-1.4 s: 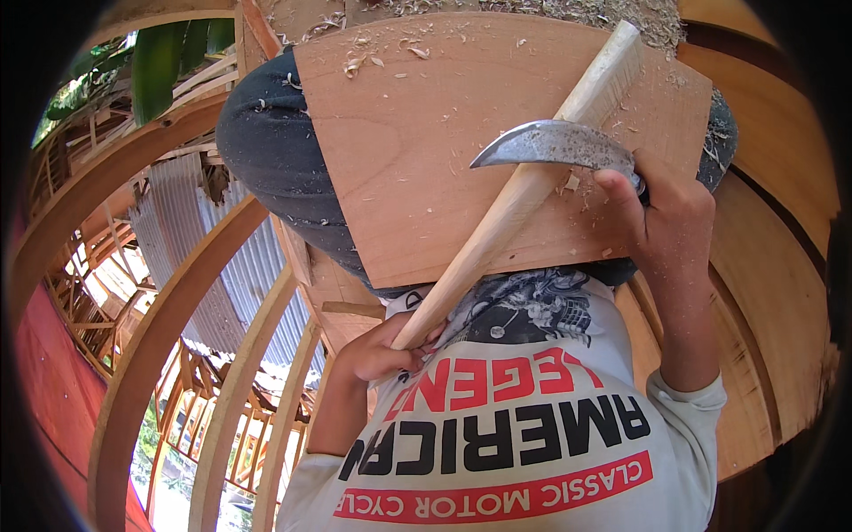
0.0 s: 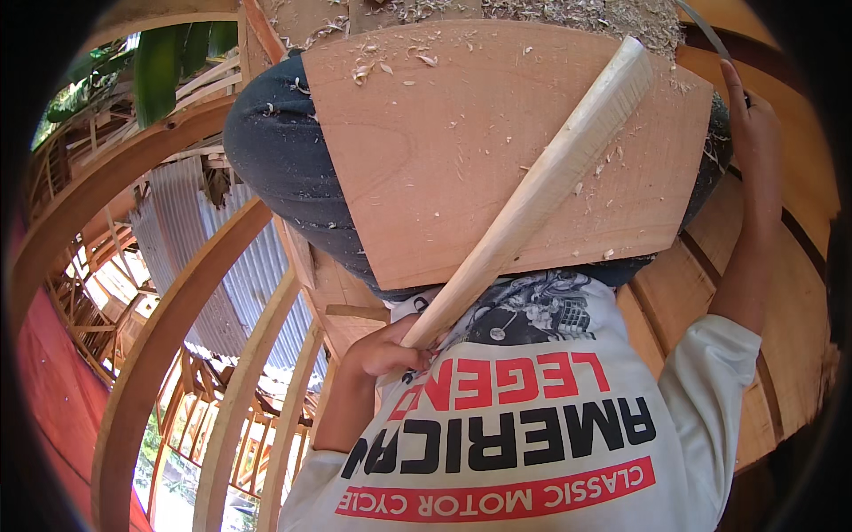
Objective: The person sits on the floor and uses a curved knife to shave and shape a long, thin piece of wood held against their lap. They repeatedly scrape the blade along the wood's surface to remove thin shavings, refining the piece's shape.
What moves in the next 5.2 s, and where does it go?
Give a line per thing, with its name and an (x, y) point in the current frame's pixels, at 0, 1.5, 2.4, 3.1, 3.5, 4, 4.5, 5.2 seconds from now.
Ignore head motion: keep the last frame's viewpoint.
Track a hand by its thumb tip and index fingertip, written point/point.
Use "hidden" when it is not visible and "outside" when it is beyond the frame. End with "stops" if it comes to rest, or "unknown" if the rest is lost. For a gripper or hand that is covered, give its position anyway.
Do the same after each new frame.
long pale wooden slat: (539, 190) (527, 184) (521, 179) (518, 175) (443, 106) hidden hidden hidden
curved knife with wooden handle: (719, 48) (660, 57) (605, 83) (661, 24) (707, 55) (700, 62) (718, 82) (786, 127)
left hand: (418, 368)/(446, 334) (446, 354)/(461, 324) (423, 355)/(443, 323) (429, 352)/(445, 322) (408, 388)/(413, 345) (550, 190)/(489, 129) (749, 409)/(803, 263) unknown
right hand: (718, 65)/(734, 114) (663, 79)/(691, 110) (605, 108)/(647, 124) (670, 40)/(690, 84) (711, 76)/(701, 93) (689, 84)/(686, 88) (698, 82)/(694, 101) (762, 136)/(741, 150)

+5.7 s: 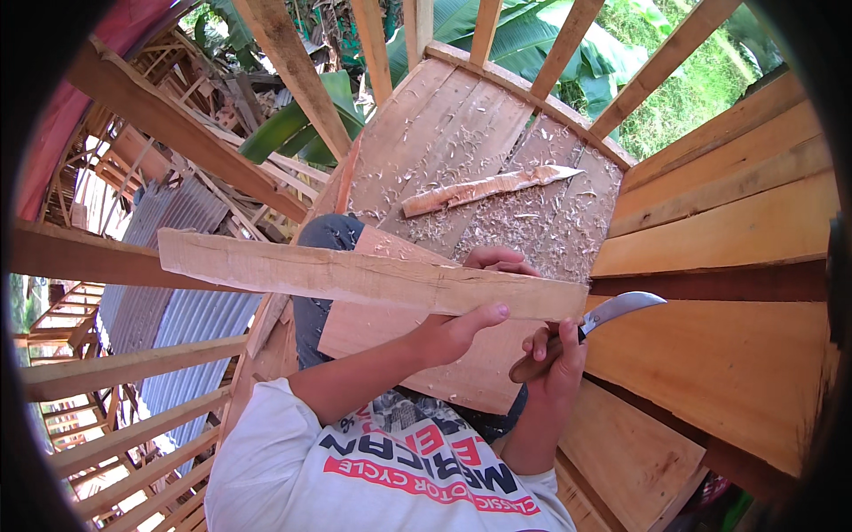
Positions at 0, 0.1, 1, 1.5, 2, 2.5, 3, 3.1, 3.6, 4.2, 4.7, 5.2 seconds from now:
long pale wooden slat: (373, 279) (386, 289) (456, 301) (460, 285) (446, 274) (438, 288) (429, 291) (433, 293) (426, 291) (422, 305) (420, 306) (422, 317)
curved knife with wooden handle: (595, 318) (593, 316) (624, 323) (628, 300) (614, 264) (595, 260) (479, 307) (436, 327) (426, 336) (403, 344) (460, 299) (444, 300)
left hand: (505, 309)/(515, 256) (505, 316)/(517, 265) (515, 372)/(521, 354) (303, 300)/(318, 264) (303, 312)/(318, 276) (309, 342)/(310, 308) (333, 361)/(312, 338) (341, 368)/(315, 348) (340, 379)/(312, 365) (334, 399)/(341, 402) (331, 400)/(336, 401) (324, 385)/(313, 357)
right hand: (576, 320)/(562, 317) (573, 319)/(556, 313) (602, 309)/(591, 310) (621, 283)/(609, 284) (601, 250)/(594, 255) (578, 248)/(573, 256) (472, 318)/(480, 342) (435, 338)/(454, 356) (433, 340)/(459, 355) (402, 355)/(431, 361) (414, 352)/(452, 318) (437, 383)/(433, 312)

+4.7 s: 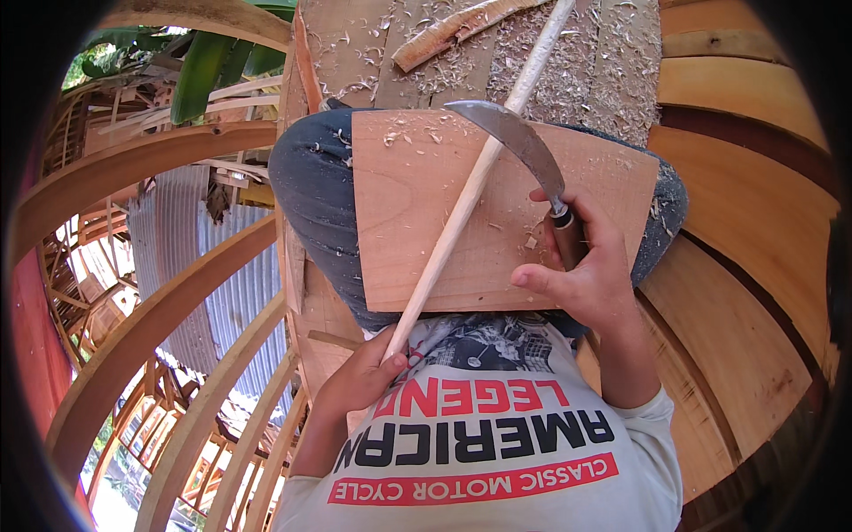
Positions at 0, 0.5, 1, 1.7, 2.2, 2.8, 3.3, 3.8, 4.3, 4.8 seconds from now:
long pale wooden slat: (475, 186) (488, 207) (525, 177) (525, 177) (503, 187) (496, 187) (498, 194) (497, 198) stops
curved knife with wooden handle: (546, 176) (534, 193) (530, 197) (549, 204) (665, 198) (535, 227) (502, 269) (534, 242) (669, 185) (509, 267)
left hand: (408, 355)/(412, 340) (393, 348)/(364, 318) (537, 304)/(556, 270) (551, 293)/(544, 244) (426, 319)/(381, 283) (416, 346)/(384, 314) (425, 355)/(395, 335) (427, 356)/(403, 321) (418, 359)/(397, 337) (432, 363)/(417, 329)
right hand: (504, 280)/(537, 204) (576, 368)/(508, 202) (694, 315)/(504, 226) (696, 332)/(527, 212) (681, 224)/(624, 206) (542, 260)/(560, 265) (507, 288)/(549, 289) (533, 259)/(578, 262) (658, 192)/(667, 216) (505, 283)/(559, 281)

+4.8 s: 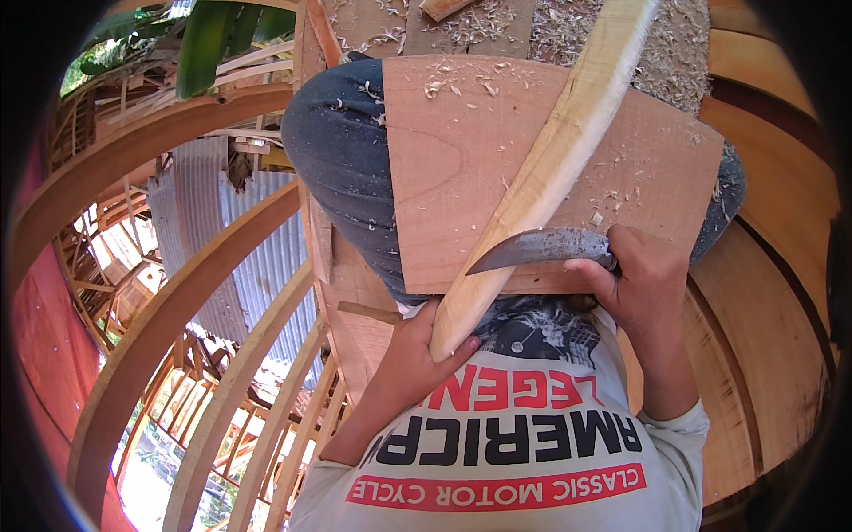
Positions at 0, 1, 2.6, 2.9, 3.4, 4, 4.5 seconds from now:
long pale wooden slat: (551, 170) (566, 178) (559, 170) (573, 171) (561, 178) (564, 174) (564, 187)
curved knife with wooden handle: (567, 245) (564, 263) (573, 230) (715, 119) (543, 255) (590, 203) (548, 252)
left hand: (474, 344)/(458, 306) (476, 343)/(463, 303) (469, 346)/(459, 328) (464, 349)/(455, 329) (461, 340)/(462, 330) (465, 331)/(474, 326) (456, 327)/(466, 323)
right hand: (563, 264)/(620, 264) (565, 282)/(614, 282) (575, 253)/(627, 247) (707, 133)/(710, 165) (545, 278)/(590, 276) (596, 214)/(646, 208) (547, 273)/(595, 273)

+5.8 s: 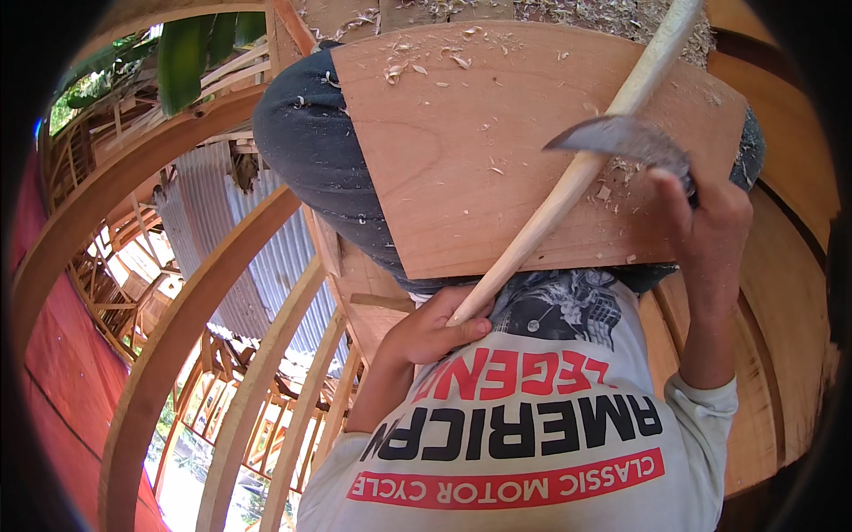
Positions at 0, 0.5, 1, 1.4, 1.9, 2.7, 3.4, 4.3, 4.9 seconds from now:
long pale wooden slat: (583, 166) (569, 159) (566, 164) (543, 157) (564, 152) (572, 121) (573, 129) (586, 133) (563, 135)
curved knife with wooden handle: (646, 144) (566, 223) (662, 112) (570, 242) (726, 69) (593, 205) (760, 104) (612, 201) (592, 215)
left hand: (488, 331)/(488, 311) (480, 333)/(482, 307) (495, 329)/(482, 317) (493, 323)/(477, 311) (503, 319)/(481, 311) (479, 317)/(443, 271) (487, 316)/(448, 281) (503, 310)/(458, 293) (494, 312)/(453, 286)
right hand: (656, 158)/(693, 173) (568, 249)/(623, 239) (663, 142)/(693, 146) (573, 263)/(629, 256) (720, 85)/(729, 131) (598, 229)/(644, 225) (747, 119)/(753, 154) (610, 216)/(665, 216) (601, 234)/(652, 239)

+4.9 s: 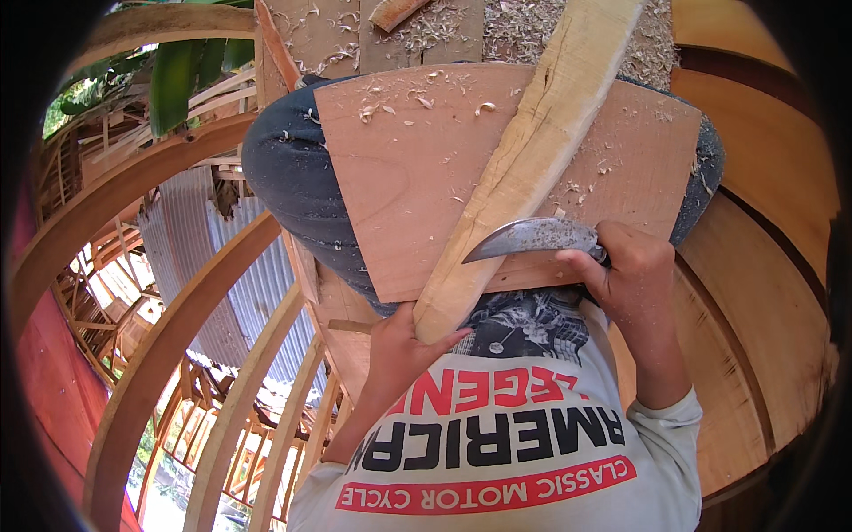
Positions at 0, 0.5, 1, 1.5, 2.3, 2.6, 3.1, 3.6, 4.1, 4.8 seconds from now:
long pale wooden slat: (527, 162) (518, 162) (526, 162) (524, 165) (522, 160) (497, 152) (512, 151) (519, 153) (523, 163) (528, 172)
curved knife with wooden handle: (554, 235) (589, 183) (680, 162) (562, 206) (608, 171) (586, 213) (517, 230) (548, 196) (584, 181) (569, 193)
left hand: (467, 332)/(426, 310) (478, 338)/(444, 309) (477, 333)/(438, 305) (468, 335)/(434, 308) (467, 336)/(433, 308) (437, 353)/(435, 323) (423, 368)/(416, 348) (435, 361)/(432, 344) (447, 359)/(434, 344) (451, 358)/(442, 340)
right hand: (562, 253)/(613, 253) (581, 199)/(641, 194) (668, 172)/(682, 196) (560, 225)/(615, 214) (608, 199)/(635, 215) (578, 237)/(618, 245) (520, 258)/(575, 243) (542, 217)/(606, 204) (581, 209)/(627, 213) (564, 212)/(624, 191)

